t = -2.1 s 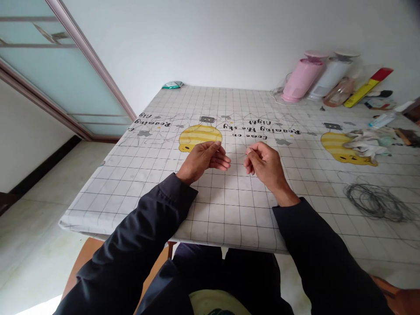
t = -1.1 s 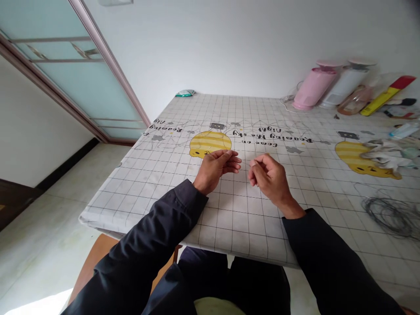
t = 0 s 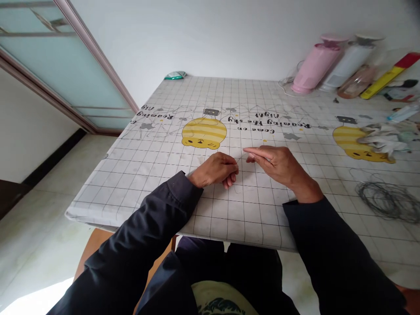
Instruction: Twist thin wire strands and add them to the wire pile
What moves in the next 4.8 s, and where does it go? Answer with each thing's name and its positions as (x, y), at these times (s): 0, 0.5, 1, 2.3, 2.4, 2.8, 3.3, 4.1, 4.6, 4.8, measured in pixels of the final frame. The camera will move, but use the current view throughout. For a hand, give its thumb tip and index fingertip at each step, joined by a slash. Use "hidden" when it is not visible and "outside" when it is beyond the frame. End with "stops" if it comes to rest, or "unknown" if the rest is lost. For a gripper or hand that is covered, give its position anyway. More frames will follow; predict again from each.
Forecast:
thin wire strand: (240, 157) (236, 160) (241, 150) (242, 157) (242, 157) (243, 146) (245, 148) (244, 136) (231, 146) (217, 136)
left hand: (241, 169)/(238, 177) (236, 163)/(235, 170) (232, 148)/(234, 155) (243, 157)/(243, 167) (243, 158)/(243, 168) (233, 143)/(237, 152) (238, 141)/(240, 148) (232, 136)/(233, 148) (263, 210)/(249, 210) (260, 206)/(246, 207)
right hand: (251, 156)/(241, 155) (247, 163)/(236, 165) (261, 153)/(251, 146) (248, 159)/(239, 160) (248, 160)/(240, 162) (260, 143)/(251, 142) (247, 147)/(246, 150) (257, 147)/(249, 147) (242, 148)/(239, 149) (226, 141)/(225, 140)

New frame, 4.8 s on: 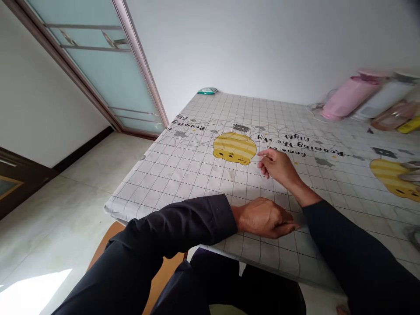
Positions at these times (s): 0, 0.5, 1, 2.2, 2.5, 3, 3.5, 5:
thin wire strand: (249, 152) (237, 147) hidden hidden hidden hidden hidden hidden
thin wire strand: hidden hidden hidden hidden outside outside (315, 167) (281, 179)
left hand: (299, 232)/(280, 230) (295, 231)/(284, 231) (295, 226)/(278, 230) (296, 223)/(275, 226) (296, 223)/(276, 226) (297, 224)/(277, 227) (295, 184)/(284, 173) (277, 174)/(276, 182)
right hand: (258, 158)/(257, 157) (240, 149)/(243, 149) (279, 168)/(279, 176) unknown

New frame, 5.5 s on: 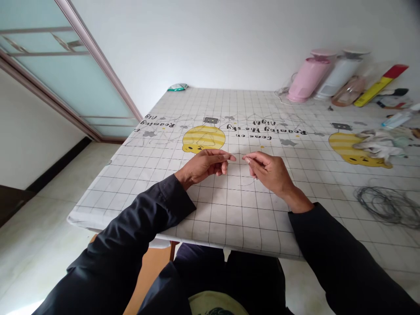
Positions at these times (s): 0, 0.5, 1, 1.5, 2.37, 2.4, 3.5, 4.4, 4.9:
left hand: (231, 156)/(235, 161) (230, 156)/(234, 163) (229, 152)/(229, 165) (232, 152)/(232, 157) (233, 165)/(241, 162) (233, 166)/(241, 162) (232, 168)/(240, 158) (230, 150)/(231, 159) (240, 159)/(232, 175)
right hand: (245, 160)/(243, 164) (238, 164)/(241, 174) (241, 164)/(243, 173) (245, 161)/(246, 170) (245, 160)/(254, 173) (245, 160)/(254, 173) (240, 156)/(245, 171) (255, 154)/(261, 167) (253, 155)/(259, 167)

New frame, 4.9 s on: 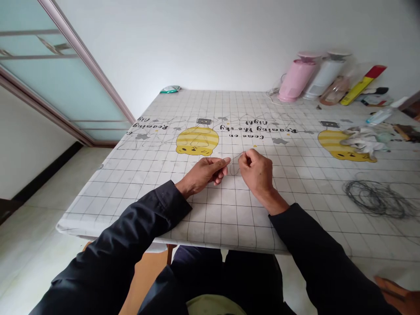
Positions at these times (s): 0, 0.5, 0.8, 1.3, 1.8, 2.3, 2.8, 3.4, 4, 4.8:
thin wire strand: (234, 157) (235, 161) (234, 158) (237, 159) (228, 158) (227, 151) (230, 150) (232, 164) (225, 165) (222, 163)
left hand: (232, 159)/(225, 175) (235, 164)/(221, 175) (225, 155)/(222, 169) (236, 163)/(239, 168) (226, 154)/(226, 164) (219, 151)/(223, 159) (222, 154)/(224, 162) (229, 172)/(231, 177) (223, 168)/(224, 178) (220, 165)/(223, 169)
right hand: (245, 154)/(251, 166) (243, 156)/(249, 167) (245, 155)/(251, 166) (245, 157)/(251, 167) (235, 158)/(229, 161) (240, 150)/(233, 152) (243, 148)/(240, 156) (239, 160)/(231, 163) (232, 165)/(223, 165) (229, 165)/(221, 163)

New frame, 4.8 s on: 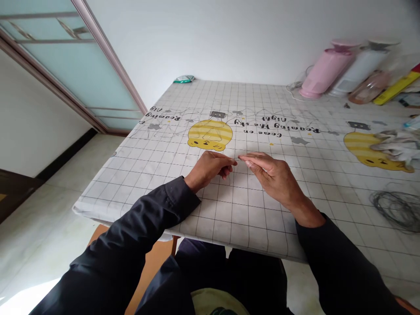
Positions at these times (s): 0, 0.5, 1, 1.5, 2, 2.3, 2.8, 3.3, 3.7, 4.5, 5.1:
thin wire strand: (237, 159) (233, 162) (234, 157) (244, 151) (248, 147) (249, 143) (250, 148) (248, 150) (248, 151) (248, 145) (249, 145)
left hand: (234, 162)/(237, 166) (232, 163)/(233, 169) (233, 157)/(233, 163) (235, 151)/(234, 154) (247, 157)/(229, 155) (245, 155)/(237, 157) (240, 152)/(242, 156) (237, 145)/(238, 155) (239, 147)/(243, 156) (245, 157)/(242, 153) (245, 166)/(238, 168)
right hand: (247, 163)/(236, 160) (241, 168)/(228, 168) (245, 164)/(237, 159) (248, 158)/(250, 150) (254, 152)/(254, 156) (258, 153)/(256, 156) (259, 155)/(256, 156) (255, 157)/(252, 159) (254, 158)/(252, 160) (259, 156)/(256, 159) (262, 158)/(258, 158)

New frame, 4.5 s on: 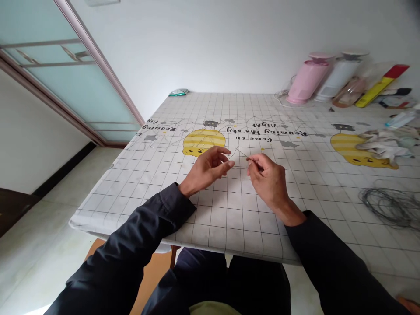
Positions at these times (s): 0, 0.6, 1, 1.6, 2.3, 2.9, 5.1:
thin wire strand: (238, 151) (239, 151) (239, 148) (240, 148) (238, 148) (227, 146) hidden
left hand: (235, 163)/(233, 159) (236, 171)/(230, 173) (235, 168)/(232, 164) (233, 161)/(231, 161) (228, 159)/(224, 169) (247, 194)/(233, 199) (245, 189)/(229, 196)
right hand: (249, 161)/(246, 164) (251, 162)/(248, 162) (252, 161)/(249, 163) (253, 161)/(250, 162) (252, 160)/(250, 163) (236, 147)/(235, 148) outside

